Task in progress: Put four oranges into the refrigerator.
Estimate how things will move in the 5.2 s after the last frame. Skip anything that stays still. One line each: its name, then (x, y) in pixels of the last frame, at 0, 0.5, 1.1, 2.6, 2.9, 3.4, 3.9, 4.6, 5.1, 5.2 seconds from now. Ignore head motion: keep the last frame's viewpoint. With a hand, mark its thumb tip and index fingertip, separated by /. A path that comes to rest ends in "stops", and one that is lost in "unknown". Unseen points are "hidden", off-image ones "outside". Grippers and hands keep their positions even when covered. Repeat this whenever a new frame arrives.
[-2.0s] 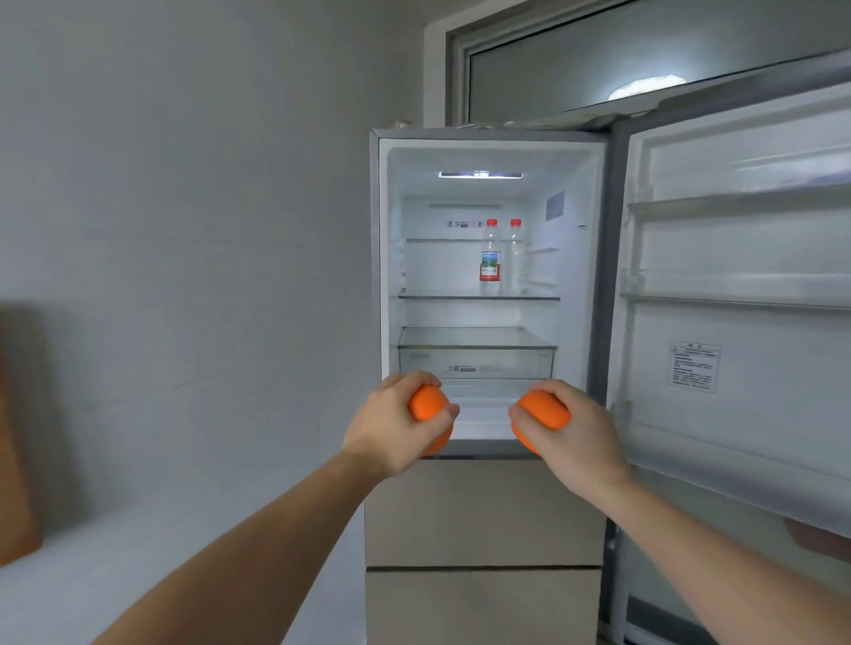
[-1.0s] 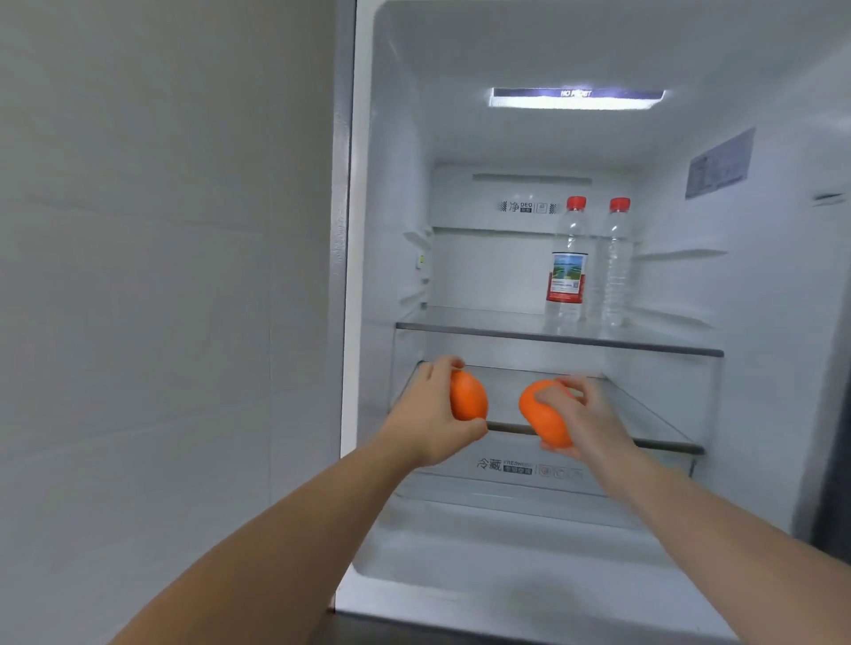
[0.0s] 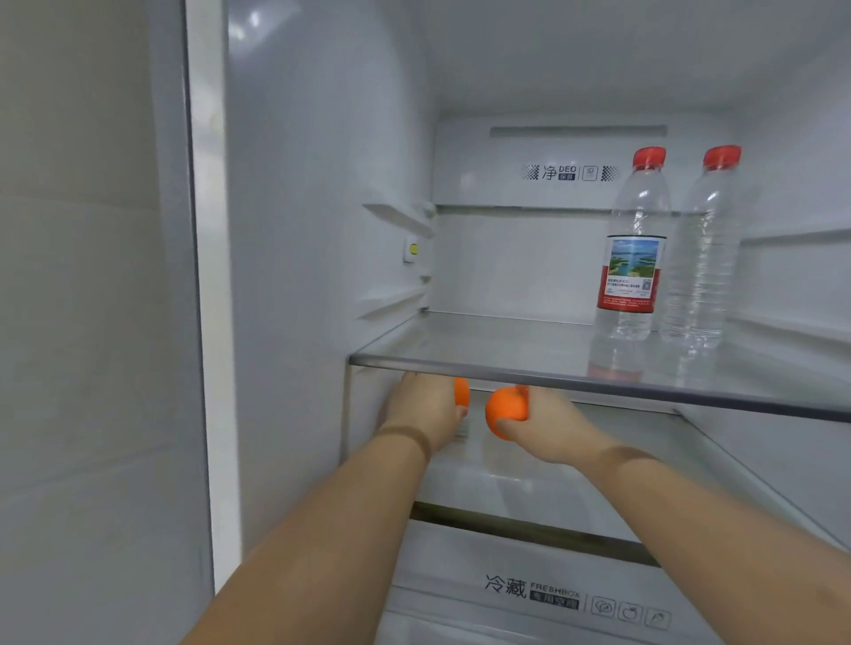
left hand: (462, 404)/(445, 382) (458, 408)/(454, 393) (484, 456)/(478, 405) unknown
right hand: (506, 419)/(518, 418) (503, 417)/(509, 418) (541, 443)/(544, 406) unknown

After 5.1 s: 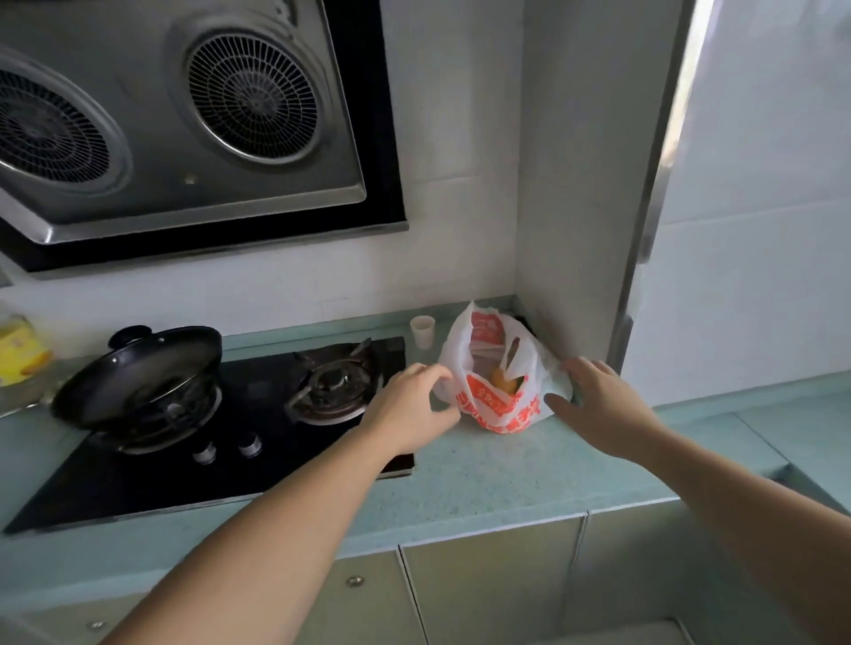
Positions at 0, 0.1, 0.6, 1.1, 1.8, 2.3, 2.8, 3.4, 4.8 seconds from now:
orange: hidden hidden hidden hidden (473, 391) (465, 382) (442, 300) (370, 319) hidden
large orange: hidden hidden (505, 387) (502, 378) (490, 416) (497, 379) (489, 282) (447, 308) hidden
left hand: (458, 404)/(454, 377) (464, 396)/(460, 372) (495, 356)/(497, 358) (479, 362)/(484, 362) (471, 403)/(472, 377) (466, 399)/(469, 366) (462, 312)/(448, 286) (340, 276)/(339, 287) unknown
right hand: (541, 392)/(553, 365) (532, 383)/(541, 359) (517, 349)/(507, 340) (508, 379)/(496, 383) (480, 421)/(485, 406) (488, 397)/(485, 365) (469, 282)/(485, 267) (426, 282)/(427, 293) unknown

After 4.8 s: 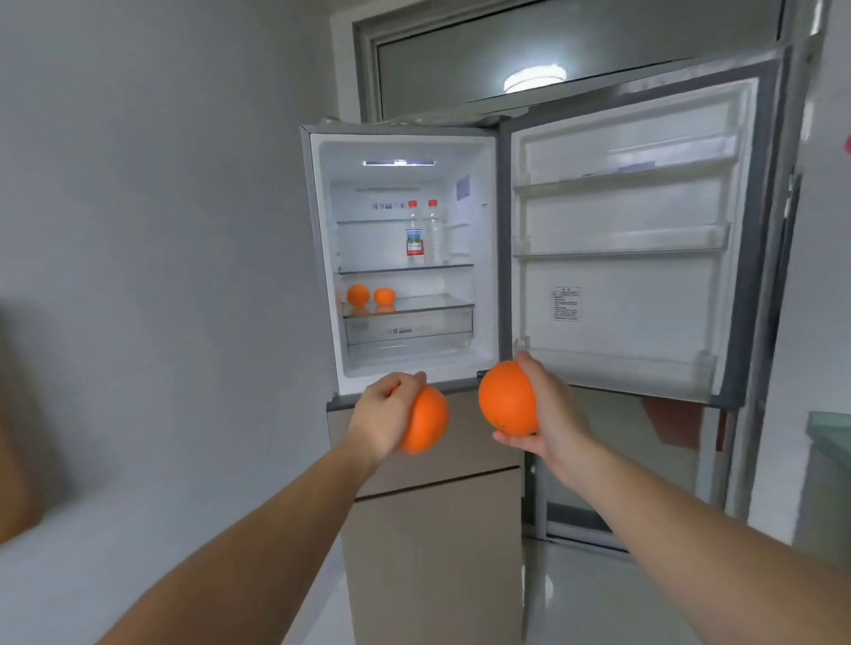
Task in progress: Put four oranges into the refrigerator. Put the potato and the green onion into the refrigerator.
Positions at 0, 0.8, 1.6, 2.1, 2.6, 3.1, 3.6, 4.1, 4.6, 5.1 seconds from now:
orange: (419, 419) (394, 325) (378, 290) (369, 295) (362, 296) (362, 296) (356, 297) (356, 297) (356, 297) hidden
large orange: (512, 398) (448, 316) (408, 292) (395, 296) (382, 296) (382, 295) (381, 295) (381, 295) (381, 295) hidden
left hand: (421, 368)/(428, 380) (399, 306)/(394, 305) (388, 294)/(372, 279) (381, 300)/(361, 287) (368, 299)/(353, 285) (370, 299)/(358, 281) (380, 300)/(372, 280) (386, 312)/(384, 296) (427, 322)/(429, 307) (598, 364)/(614, 341)
right hand: (515, 352)/(519, 365) (447, 294)/(450, 299) (401, 296)/(411, 280) (390, 294)/(397, 290) (378, 294)/(381, 286) (379, 293)/(384, 283) (387, 294)/(396, 282) (397, 306)/(404, 291) (463, 319)/(478, 298) (661, 385)/(709, 366)

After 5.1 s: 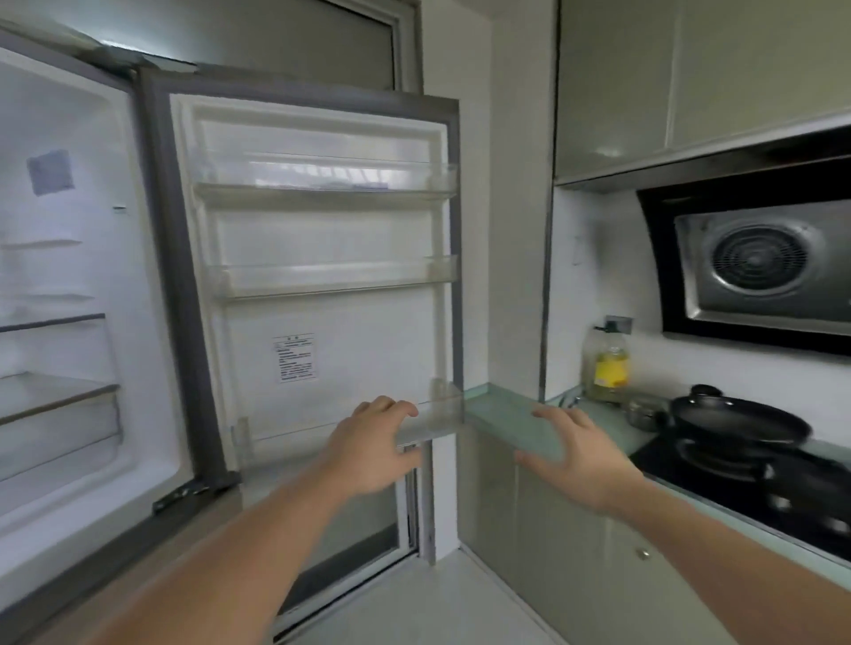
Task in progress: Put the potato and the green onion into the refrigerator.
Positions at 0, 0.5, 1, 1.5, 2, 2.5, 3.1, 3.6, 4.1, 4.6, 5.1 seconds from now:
left hand: (420, 444)/(420, 404) (654, 481)/(663, 448) outside outside outside outside outside outside outside outside outside
right hand: (514, 451)/(531, 409) (776, 528)/(834, 491) outside outside outside outside outside outside outside outside outside

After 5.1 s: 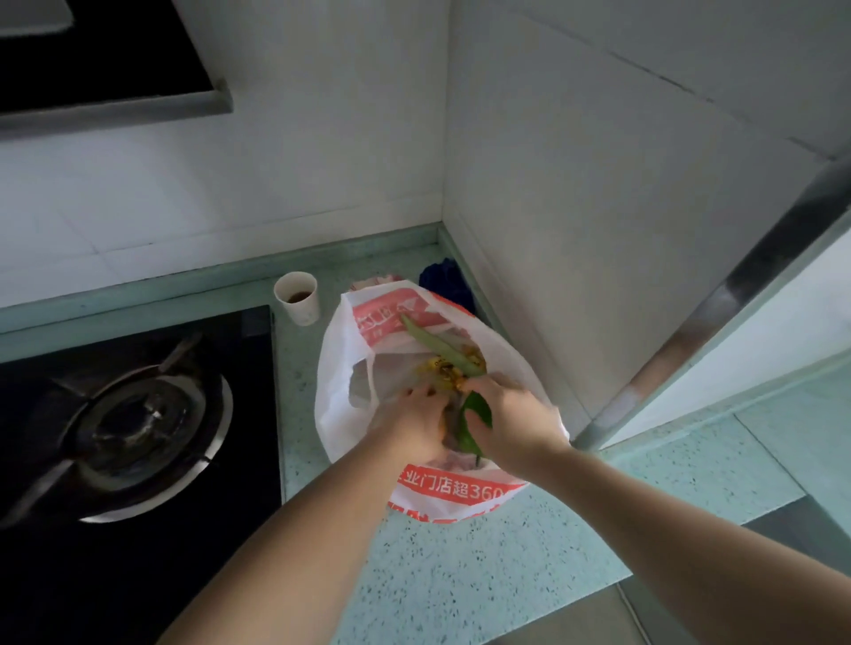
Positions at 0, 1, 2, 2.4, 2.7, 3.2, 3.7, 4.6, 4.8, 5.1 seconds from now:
yellow-brown potato: (443, 423) (371, 370) outside hidden hidden hidden hidden hidden hidden hidden
long green vegetable (green onion): (449, 354) (408, 317) hidden hidden hidden hidden hidden hidden hidden hidden
left hand: (458, 446)/(451, 403) (397, 387)/(376, 333) outside unknown
right hand: (465, 402)/(459, 382) (406, 296)/(410, 315) unknown

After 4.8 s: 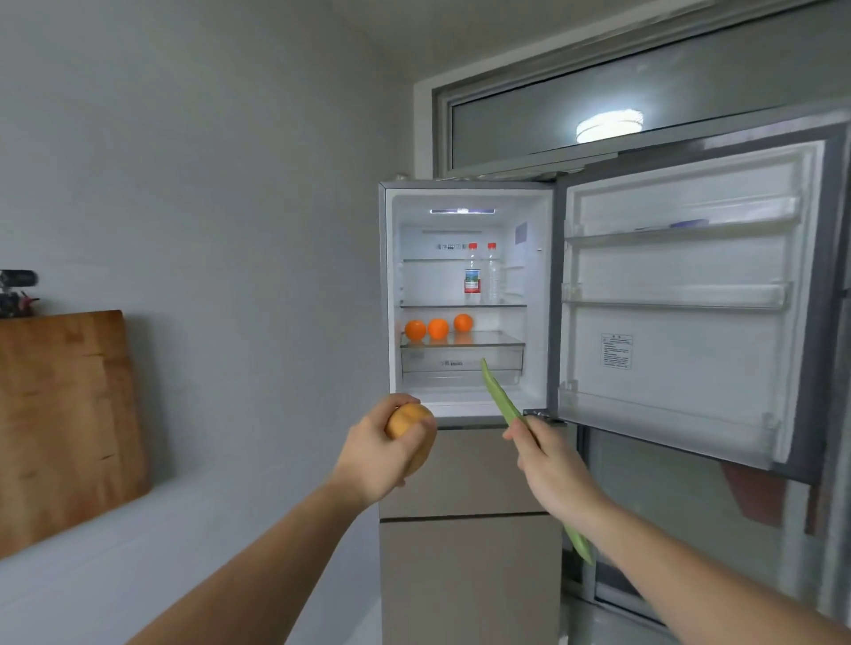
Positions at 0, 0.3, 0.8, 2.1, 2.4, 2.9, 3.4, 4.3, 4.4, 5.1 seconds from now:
yellow-brown potato: (411, 434) (412, 429) (441, 396) (423, 313) (428, 299) (436, 286) (429, 291) (423, 294) stops
long green vegetable (green onion): (536, 455) (525, 451) (520, 411) (460, 324) (457, 304) (460, 295) (439, 298) (432, 304) (429, 304) (421, 303)
left hand: (427, 416)/(422, 402) (428, 410)/(425, 401) (453, 386)/(449, 373) (427, 309)/(429, 300) (433, 299)/(430, 287) (444, 291)/(435, 278) (437, 295)/(428, 284) (422, 296)/(420, 284) (421, 297)/(419, 288) (412, 293)/(414, 291)
right hand: (516, 419)/(504, 442) (507, 418)/(502, 442) (509, 388)/(501, 404) (455, 314)/(446, 319) (454, 297)/(445, 300) (454, 289)/(457, 287) (441, 298)/(442, 296) (428, 299)/(431, 302) (427, 297)/(429, 302) (423, 302)/(424, 301)

